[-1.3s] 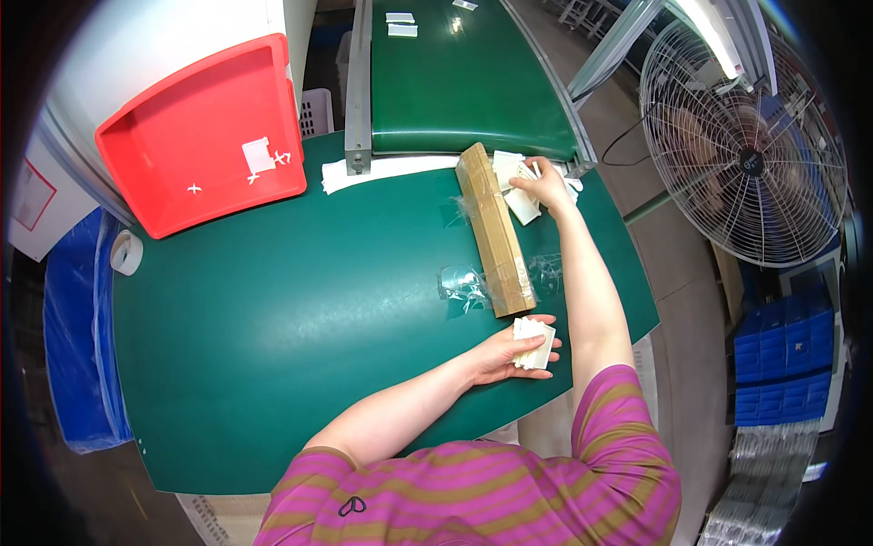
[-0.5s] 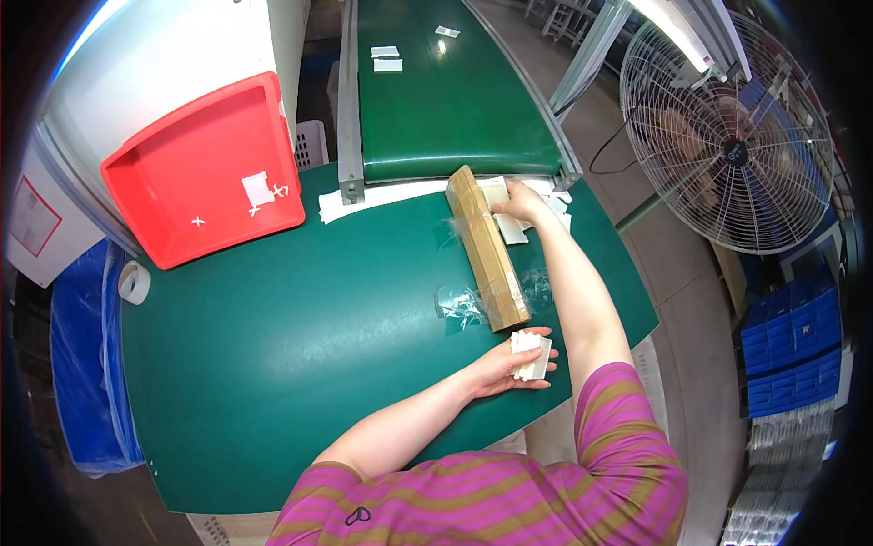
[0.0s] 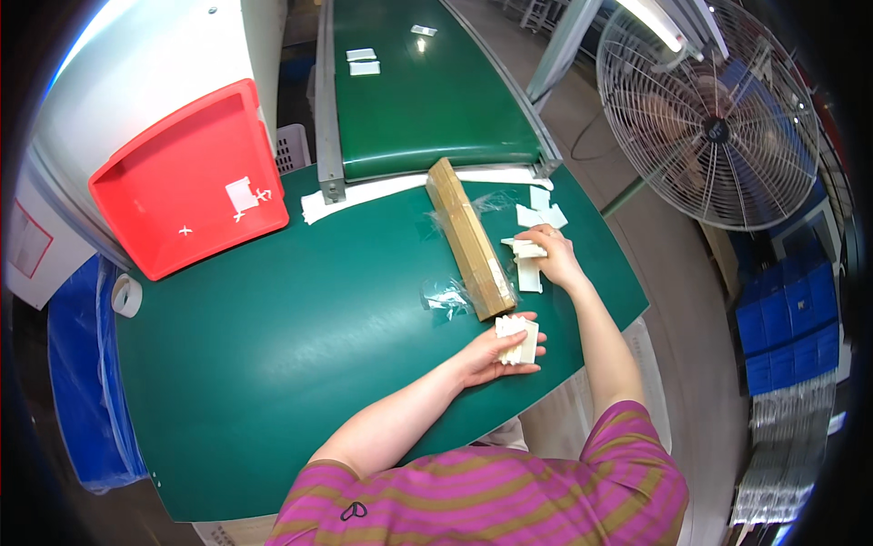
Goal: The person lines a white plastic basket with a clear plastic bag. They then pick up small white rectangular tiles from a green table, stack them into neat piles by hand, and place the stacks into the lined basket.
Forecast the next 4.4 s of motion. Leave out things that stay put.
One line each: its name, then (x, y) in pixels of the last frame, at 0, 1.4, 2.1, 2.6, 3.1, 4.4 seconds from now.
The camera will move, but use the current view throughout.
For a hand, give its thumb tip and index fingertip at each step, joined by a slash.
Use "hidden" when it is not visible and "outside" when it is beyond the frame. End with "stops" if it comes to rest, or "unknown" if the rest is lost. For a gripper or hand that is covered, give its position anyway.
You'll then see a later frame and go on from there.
loose bunch of white tiles: (527, 254) (541, 275) stops
left hand: (524, 331)/(535, 316) (509, 325)/(525, 319) (516, 339)/(520, 313) (513, 333)/(510, 314) (510, 331)/(517, 314) (524, 347)/(523, 331)
right hand: (527, 255)/(521, 240) (539, 350)/(542, 318) (566, 285)/(580, 280) (535, 328)/(539, 320) (586, 294)/(586, 285) (542, 355)/(541, 329)

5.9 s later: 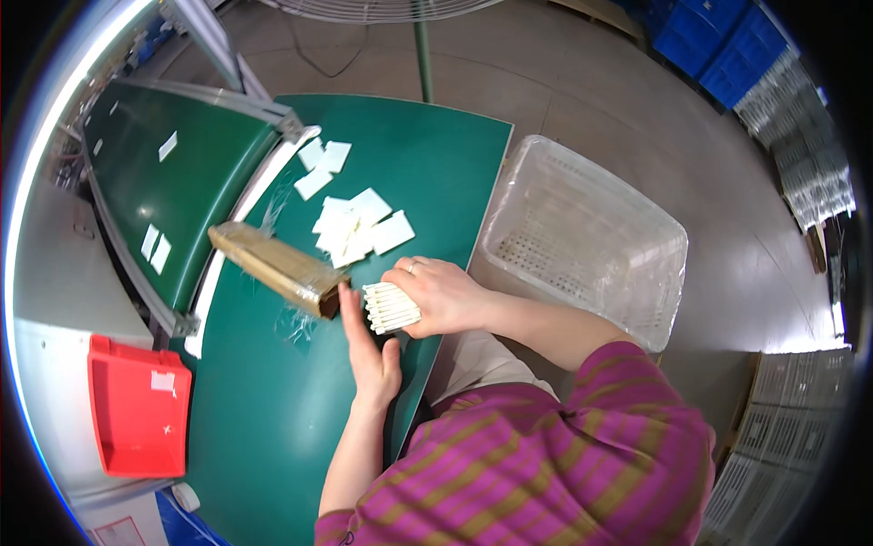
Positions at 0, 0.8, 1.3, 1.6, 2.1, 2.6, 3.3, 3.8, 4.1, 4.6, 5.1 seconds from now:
stack of white tiles: (390, 306) (489, 275) (485, 281) (487, 278) hidden hidden hidden hidden hidden hidden hidden
left hand: (395, 332)/(347, 293) (437, 372)/(429, 326) unknown
right hand: (413, 323)/(393, 280) (488, 286)/(496, 267) (489, 293)/(491, 268) (487, 291)/(489, 264) (527, 183)/(535, 166) (423, 264)/(422, 243) (398, 263)/(385, 237) (362, 230)/(354, 219) (384, 292)/(390, 277) (366, 249)/(357, 223) (371, 254)/(353, 230)

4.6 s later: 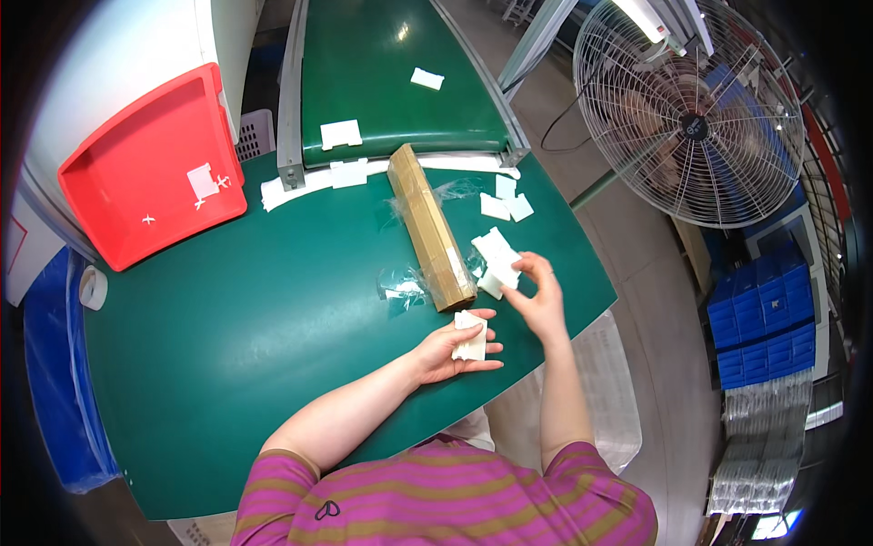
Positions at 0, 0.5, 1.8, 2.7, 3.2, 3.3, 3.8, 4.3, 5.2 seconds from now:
white rectangular tile: (518, 207) (518, 207) (518, 207) (518, 207) (536, 269) (531, 289) (493, 309) hidden hidden
left hand: (476, 324)/(491, 313) (475, 319)/(490, 309) (477, 322)/(489, 306) (482, 331)/(492, 309) (472, 314)/(487, 305) (472, 313)/(489, 304) (468, 309)/(487, 306) (465, 310)/(486, 314) (483, 325)/(494, 307)
right hand: (506, 289)/(518, 269) (498, 294)/(507, 269) (499, 263)/(512, 239) (512, 221)/(533, 207) (550, 271)/(544, 264) (549, 287)/(542, 278) (516, 318)/(514, 307) (489, 341)/(492, 328) (496, 225)/(497, 218)

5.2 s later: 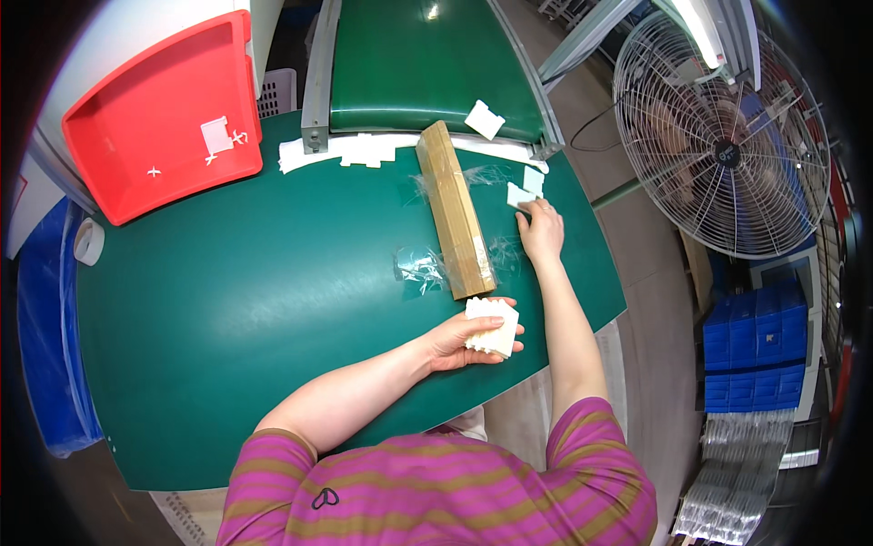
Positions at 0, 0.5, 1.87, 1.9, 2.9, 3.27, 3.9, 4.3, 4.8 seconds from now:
stack of white tiles: (491, 328) (490, 320) (492, 325) (491, 325) (521, 346) (504, 336) (507, 338) (553, 333) (548, 366)
white rectangular tile: (521, 198) (537, 261) hidden hidden hidden hidden hidden hidden hidden
white rectangular tile: (533, 180) (533, 180) (539, 227) (537, 244) hidden hidden hidden hidden hidden
left hand: (501, 320)/(512, 302) (501, 314)/(508, 293) (495, 311)/(516, 308) (491, 307)/(514, 308) (509, 328)/(512, 305) (489, 328)/(500, 290) (507, 363)/(506, 300) (484, 358)/(507, 302) (478, 396)/(497, 350)
right hand: (520, 218)/(523, 211) (540, 261)/(557, 244) (541, 248)/(545, 229) (542, 267)/(546, 241) (514, 370)/(538, 324) (484, 353)/(519, 307) (496, 358)/(518, 314) (545, 355)/(572, 318) (540, 373)/(557, 364)

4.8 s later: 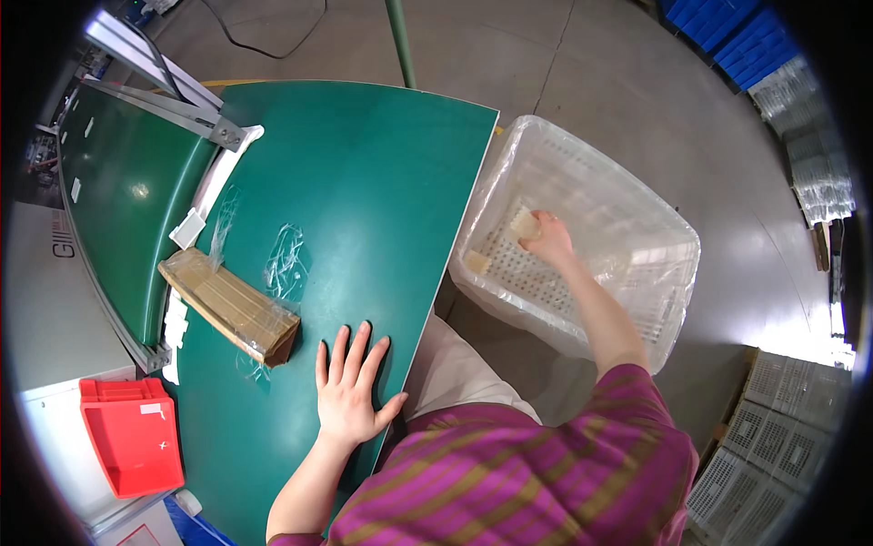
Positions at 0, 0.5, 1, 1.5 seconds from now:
stack of white tiles: (525, 225) (492, 243) stops
right hand: (522, 241)/(534, 211) (493, 257)/(498, 231) (483, 258)/(492, 229) (473, 248)/(495, 236)

